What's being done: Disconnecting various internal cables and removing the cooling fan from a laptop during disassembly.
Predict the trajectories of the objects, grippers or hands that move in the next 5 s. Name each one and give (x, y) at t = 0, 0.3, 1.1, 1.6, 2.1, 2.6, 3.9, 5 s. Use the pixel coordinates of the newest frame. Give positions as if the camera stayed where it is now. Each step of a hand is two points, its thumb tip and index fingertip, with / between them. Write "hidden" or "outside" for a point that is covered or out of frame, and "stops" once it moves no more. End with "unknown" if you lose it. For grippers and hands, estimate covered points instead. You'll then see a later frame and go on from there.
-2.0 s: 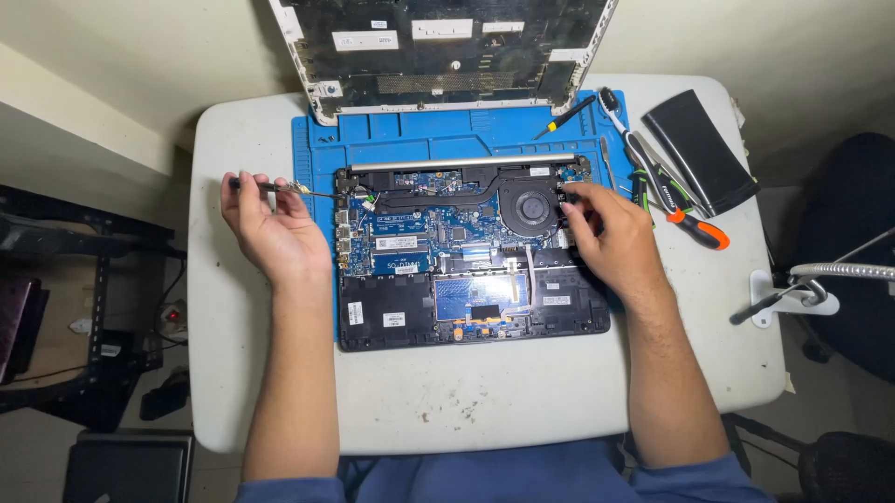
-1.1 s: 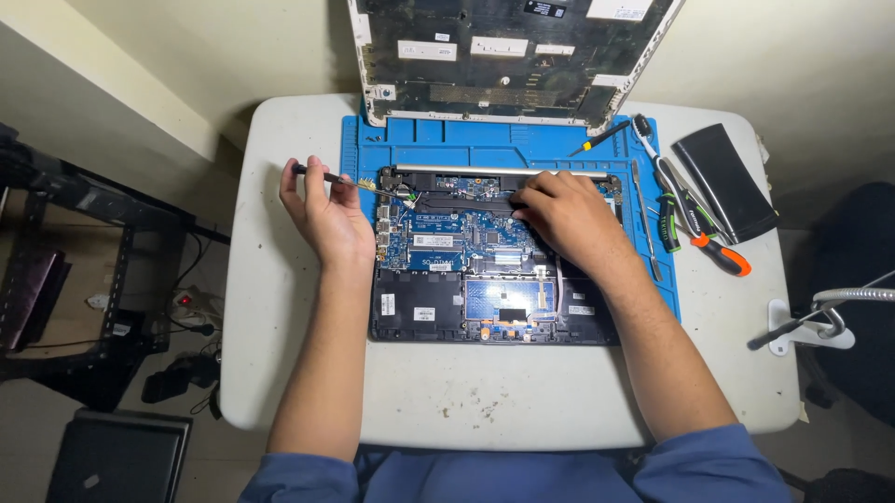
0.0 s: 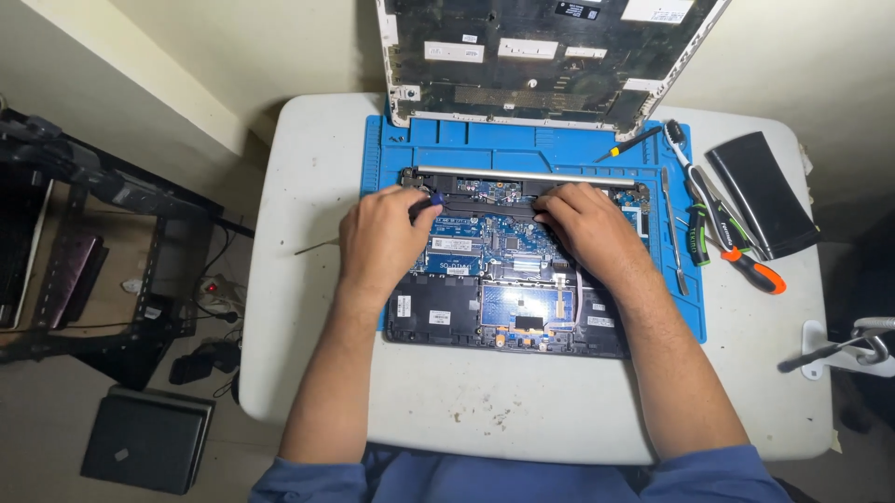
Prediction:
thin screwdriver with black and blue handle: (417, 208) (399, 216) (393, 225) (389, 224) (386, 224) (375, 211) (411, 216) (412, 214)
left hand: (432, 209)/(427, 202) (413, 218)/(410, 213) (400, 220)/(406, 216) (397, 222)/(406, 216) (400, 220)/(409, 216) (397, 197)/(400, 193) (408, 210)/(434, 196) (410, 208)/(434, 195)
right hand: (540, 216)/(539, 206) (540, 216)/(538, 207) (436, 226)/(435, 188) (426, 225)/(424, 184) (435, 214)/(428, 192) (435, 188)/(437, 181) (533, 222)/(529, 209) (544, 215)/(544, 205)

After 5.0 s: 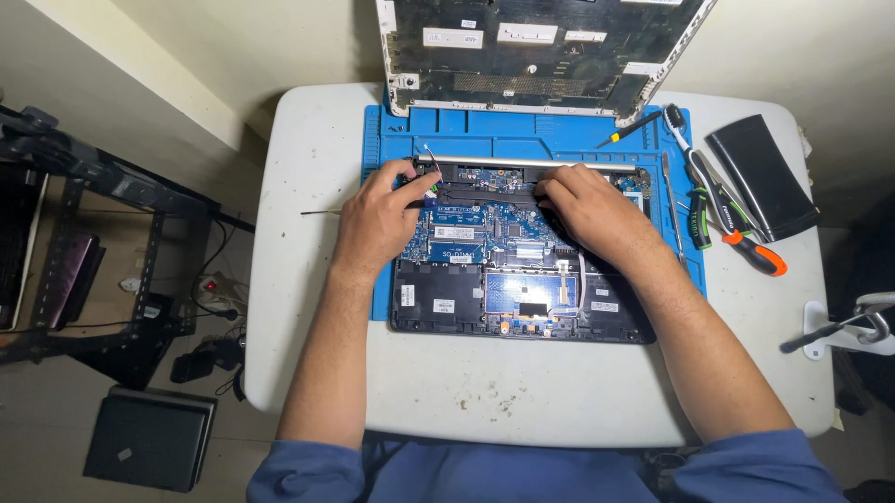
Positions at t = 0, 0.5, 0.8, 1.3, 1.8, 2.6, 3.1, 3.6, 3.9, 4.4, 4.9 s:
heatsink with copper heat pipe: (517, 197) (517, 196) (521, 189) (550, 144) (563, 101) (517, 105) stops
right hand: (545, 202)/(545, 192) (545, 201)/(553, 192) (546, 196)/(555, 188) (578, 150)/(575, 150) (587, 104)/(579, 112) (534, 98)/(530, 102) (536, 100)/(533, 96) (567, 109)/(569, 102) (597, 125)/(597, 113) (588, 245)/(590, 183) (638, 230)/(640, 210)

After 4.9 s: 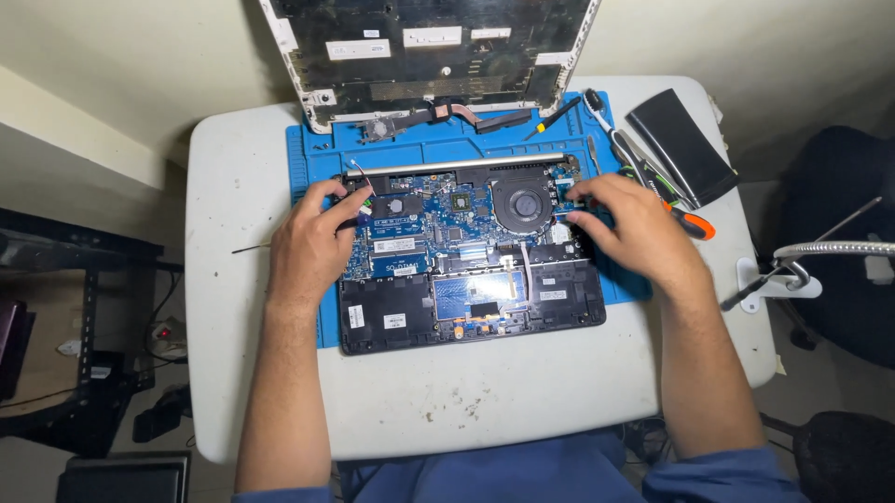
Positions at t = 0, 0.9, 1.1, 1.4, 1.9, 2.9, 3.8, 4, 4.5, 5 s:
thin screwdriver with black and blue handle: (348, 224) (521, 252) (524, 250) (459, 234) (457, 235) (460, 234) (455, 230) (455, 228) (449, 264) (483, 382)
left hand: (345, 221)/(369, 196) (528, 249)/(529, 238) (533, 242)/(532, 236) (533, 238)/(535, 237) (531, 238)/(534, 235) (522, 244)/(535, 235) (525, 245)/(529, 239) (524, 244)/(529, 239) (559, 287)/(530, 248) (543, 390)/(564, 365)
right hand: (571, 216)/(570, 196) (553, 253)/(556, 251) stops

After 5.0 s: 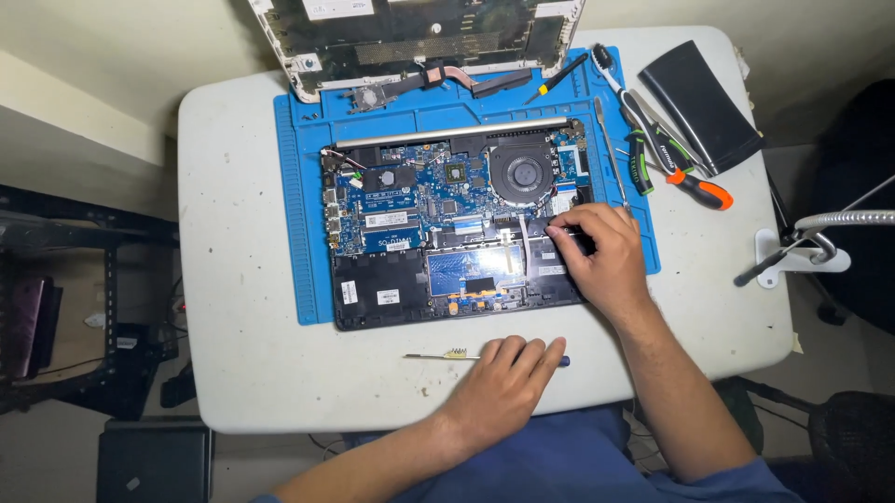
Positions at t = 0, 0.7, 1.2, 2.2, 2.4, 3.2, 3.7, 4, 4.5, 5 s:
black cooling fan: (523, 173) (523, 173) (523, 173) (523, 173) (523, 175) (557, 85) (536, 63) (510, 76) stops
left hand: (537, 366)/(560, 341) (529, 223)/(532, 204) (534, 212)/(533, 213) (391, 179)/(391, 180) (378, 176)/(379, 183) (356, 170)/(369, 180) stops
right hand: (550, 229)/(555, 225) (552, 228)/(554, 225) (551, 228)/(553, 226) (523, 203)/(534, 142) (523, 199)/(534, 144) (544, 93)/(568, 55) (534, 48)/(551, 9) (500, 68)/(499, 50) (493, 69)/(494, 50) (506, 65)/(516, 27)

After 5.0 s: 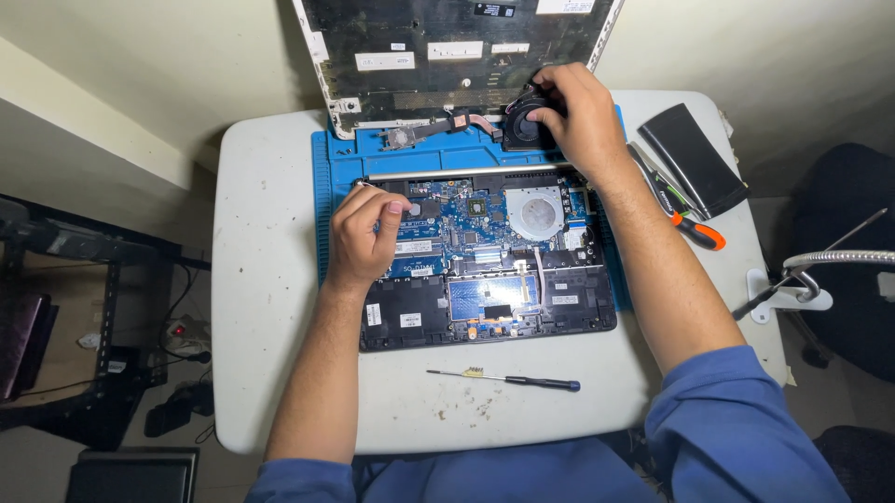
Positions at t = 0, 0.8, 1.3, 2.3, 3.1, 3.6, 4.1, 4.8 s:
thin screwdriver with black and blue handle: (503, 379) (480, 374) (599, 380) (272, 190) (299, 215) (312, 233) stops
left hand: (396, 202)/(408, 211) (572, 408)/(571, 384) (607, 396)/(584, 380) (202, 171)/(224, 177) (284, 161)/(299, 156) (309, 161)/(332, 168) (309, 162)/(327, 164) (303, 160)/(325, 164)
right hand: (528, 114)/(540, 83) (575, 187)/(578, 181) (568, 195)/(571, 191) (551, 222)/(553, 210) (550, 222)/(553, 211) (518, 203)/(520, 190) (490, 192)/(491, 168) (499, 187)/(491, 176)

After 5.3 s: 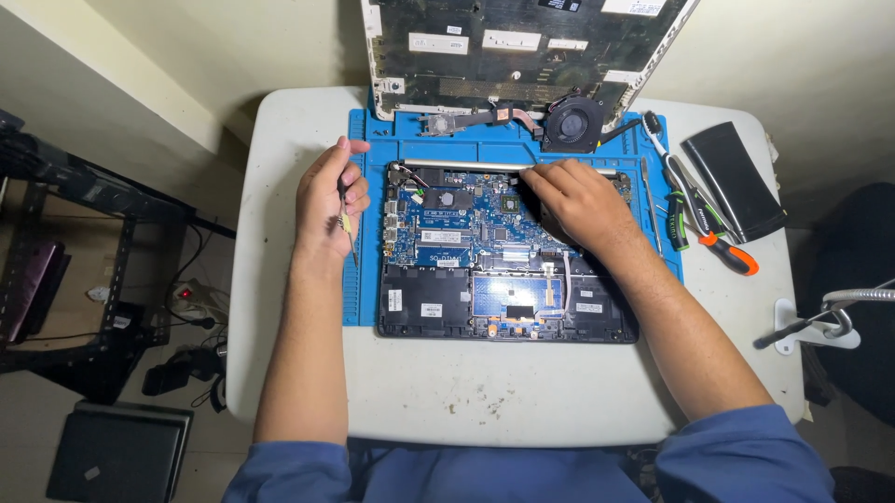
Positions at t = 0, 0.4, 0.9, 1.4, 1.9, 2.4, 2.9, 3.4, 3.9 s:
black speaker bar with wire: (520, 179) (522, 177) (451, 176) (443, 176) (443, 176) (443, 176) (543, 182) (532, 184) (529, 184)
right hand: (534, 183)/(528, 175) (544, 180)/(533, 170) (468, 184)/(467, 174) (464, 186)/(463, 184) (459, 185)/(465, 182) (459, 183)/(468, 181) (451, 189)/(451, 181) (458, 190)/(453, 182) (449, 188)/(452, 177)

